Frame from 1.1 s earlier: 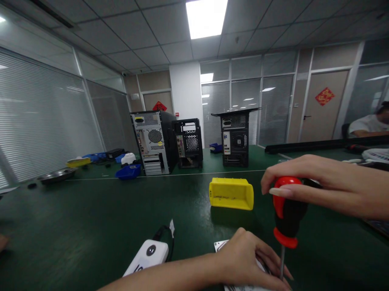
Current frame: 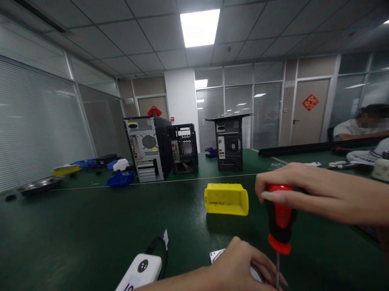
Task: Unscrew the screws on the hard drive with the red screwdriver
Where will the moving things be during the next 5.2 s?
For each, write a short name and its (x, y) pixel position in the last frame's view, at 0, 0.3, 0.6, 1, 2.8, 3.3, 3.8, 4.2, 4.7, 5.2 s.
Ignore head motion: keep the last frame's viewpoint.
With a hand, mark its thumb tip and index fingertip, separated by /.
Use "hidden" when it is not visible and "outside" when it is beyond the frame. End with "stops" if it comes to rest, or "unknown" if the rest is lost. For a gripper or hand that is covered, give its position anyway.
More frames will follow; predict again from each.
left hand: outside/(289, 290) outside outside/(294, 288) outside/(289, 276) outside/(292, 277) outside/(291, 276) outside/(294, 283) outside/(295, 282) outside/(296, 287) outside/(295, 288)
right hand: (267, 197)/(264, 207) (274, 202)/(255, 203) (261, 207)/(273, 216) (270, 200)/(273, 210) unknown

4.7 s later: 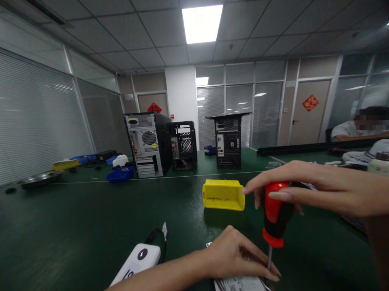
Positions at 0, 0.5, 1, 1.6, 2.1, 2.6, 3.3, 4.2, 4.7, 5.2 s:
left hand: (282, 286)/(284, 272) outside/(283, 273) (285, 290)/(282, 274) (282, 288)/(277, 272) (281, 290)/(277, 271) outside/(279, 276) (280, 289)/(279, 279) outside/(279, 278) (279, 288)/(273, 274) (279, 290)/(276, 273)
right hand: (275, 199)/(245, 190) (253, 193)/(263, 200) (265, 193)/(253, 198) (248, 186)/(250, 195) (248, 195)/(237, 195) (249, 201)/(230, 186) (263, 202)/(243, 184) (252, 195)/(246, 196) (259, 185)/(240, 183) (255, 190)/(256, 198)

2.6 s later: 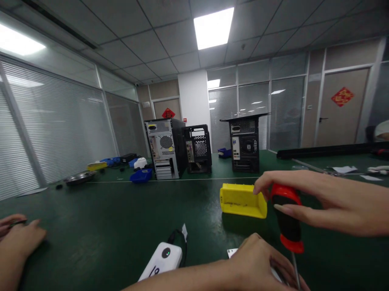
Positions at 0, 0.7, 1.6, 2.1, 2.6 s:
right hand: (277, 209)/(254, 194) (291, 212)/(267, 192) (280, 204)/(272, 205) (287, 194)/(264, 191) (282, 199)/(282, 207)

